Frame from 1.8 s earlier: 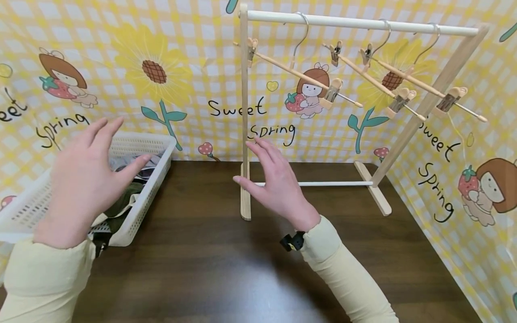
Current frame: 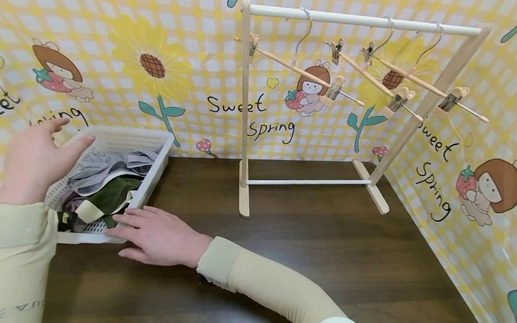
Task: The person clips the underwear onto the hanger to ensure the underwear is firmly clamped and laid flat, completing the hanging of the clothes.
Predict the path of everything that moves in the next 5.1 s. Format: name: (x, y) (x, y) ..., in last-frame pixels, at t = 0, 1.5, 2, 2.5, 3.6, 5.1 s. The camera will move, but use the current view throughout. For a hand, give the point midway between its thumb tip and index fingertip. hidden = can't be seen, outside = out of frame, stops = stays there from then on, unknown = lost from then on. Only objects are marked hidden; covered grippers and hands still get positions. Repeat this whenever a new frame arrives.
gray boxer briefs: (107, 168) hidden hidden (117, 159) (130, 151) (179, 170)

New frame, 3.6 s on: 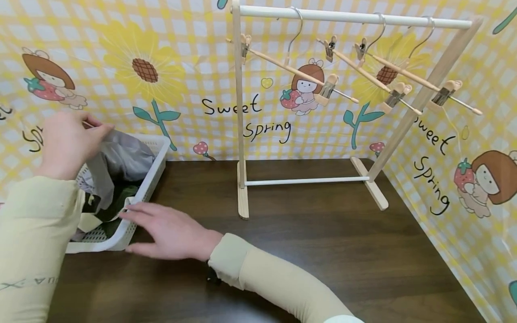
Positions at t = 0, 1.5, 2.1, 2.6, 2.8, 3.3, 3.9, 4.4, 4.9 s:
gray boxer briefs: (117, 160) (169, 176) (198, 178) (224, 189) (240, 189) (259, 184) (268, 187) (273, 193) (277, 249)
left hand: (102, 127) (170, 113) (173, 105) (186, 119) (209, 141) (210, 153) (206, 153) (198, 145) (210, 178)
right hand: (119, 230) (171, 180) (209, 167) (248, 154) (255, 152) (269, 147) (299, 145) (327, 162) (307, 183)

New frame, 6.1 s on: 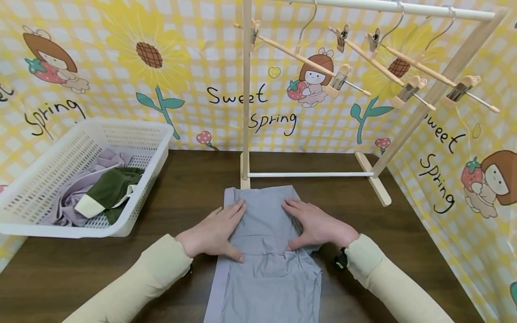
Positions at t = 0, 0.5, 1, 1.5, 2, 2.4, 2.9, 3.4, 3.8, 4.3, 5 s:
left hand: (237, 229) (233, 221) (238, 252) (236, 261) (250, 279) (243, 267) (227, 247) (230, 231) (239, 169) (239, 112) (241, 104)
right hand: (275, 222) (277, 215) (281, 241) (294, 248) (283, 264) (285, 259) (281, 255) (281, 254) (278, 251) (278, 252) (286, 231)

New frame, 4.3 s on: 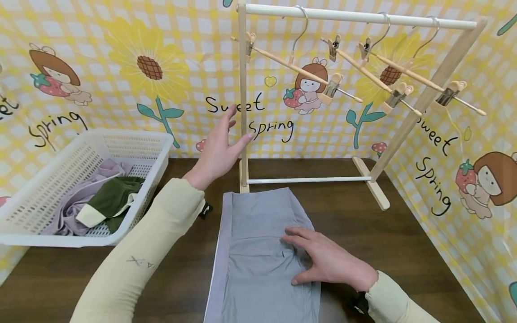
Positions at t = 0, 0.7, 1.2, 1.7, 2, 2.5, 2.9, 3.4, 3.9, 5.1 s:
right hand: (278, 257) (285, 236) (305, 202) (325, 171) (359, 141) (423, 91) (445, 64) (428, 58) (409, 73) (412, 73)

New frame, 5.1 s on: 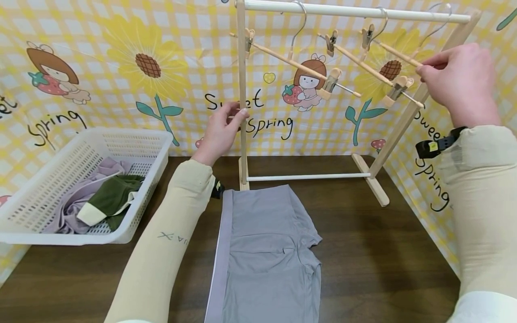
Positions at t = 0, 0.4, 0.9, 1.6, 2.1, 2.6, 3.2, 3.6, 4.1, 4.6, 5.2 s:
wooden clip hanger: (415, 63) (422, 61) (426, 69) (418, 88) (402, 108) (377, 132) (354, 152) (339, 167) (320, 175) (311, 181) (301, 189)
left hand: (238, 108) (238, 108) (238, 108) (238, 108) (238, 108) (238, 108) (238, 108) (239, 109) (237, 107) (234, 116) (256, 171)
right hand: (411, 69) (417, 68) (421, 74) (415, 93) (400, 113) (372, 136) (351, 158) (338, 171) (319, 180) (311, 186) (302, 193)

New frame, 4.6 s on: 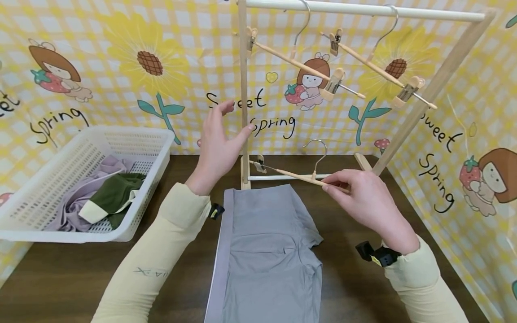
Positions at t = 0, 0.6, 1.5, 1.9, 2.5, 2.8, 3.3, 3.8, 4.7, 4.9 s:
gray boxer briefs: (264, 251) (264, 251) (264, 251) (264, 251) (264, 251) (264, 251) (266, 252) (277, 249) stops
wooden clip hanger: (313, 181) (303, 190) (280, 212) (264, 200) (231, 206) (221, 217) (219, 223) (222, 230) stops
left hand: (236, 115) (258, 171) (253, 220) (241, 219) (220, 225) (212, 237) (209, 245) (211, 251) (212, 231) (213, 211)
right hand: (314, 186) (304, 193) (282, 207) (285, 185) (282, 207) (276, 226) (282, 232) (290, 229) (289, 229) (286, 225)

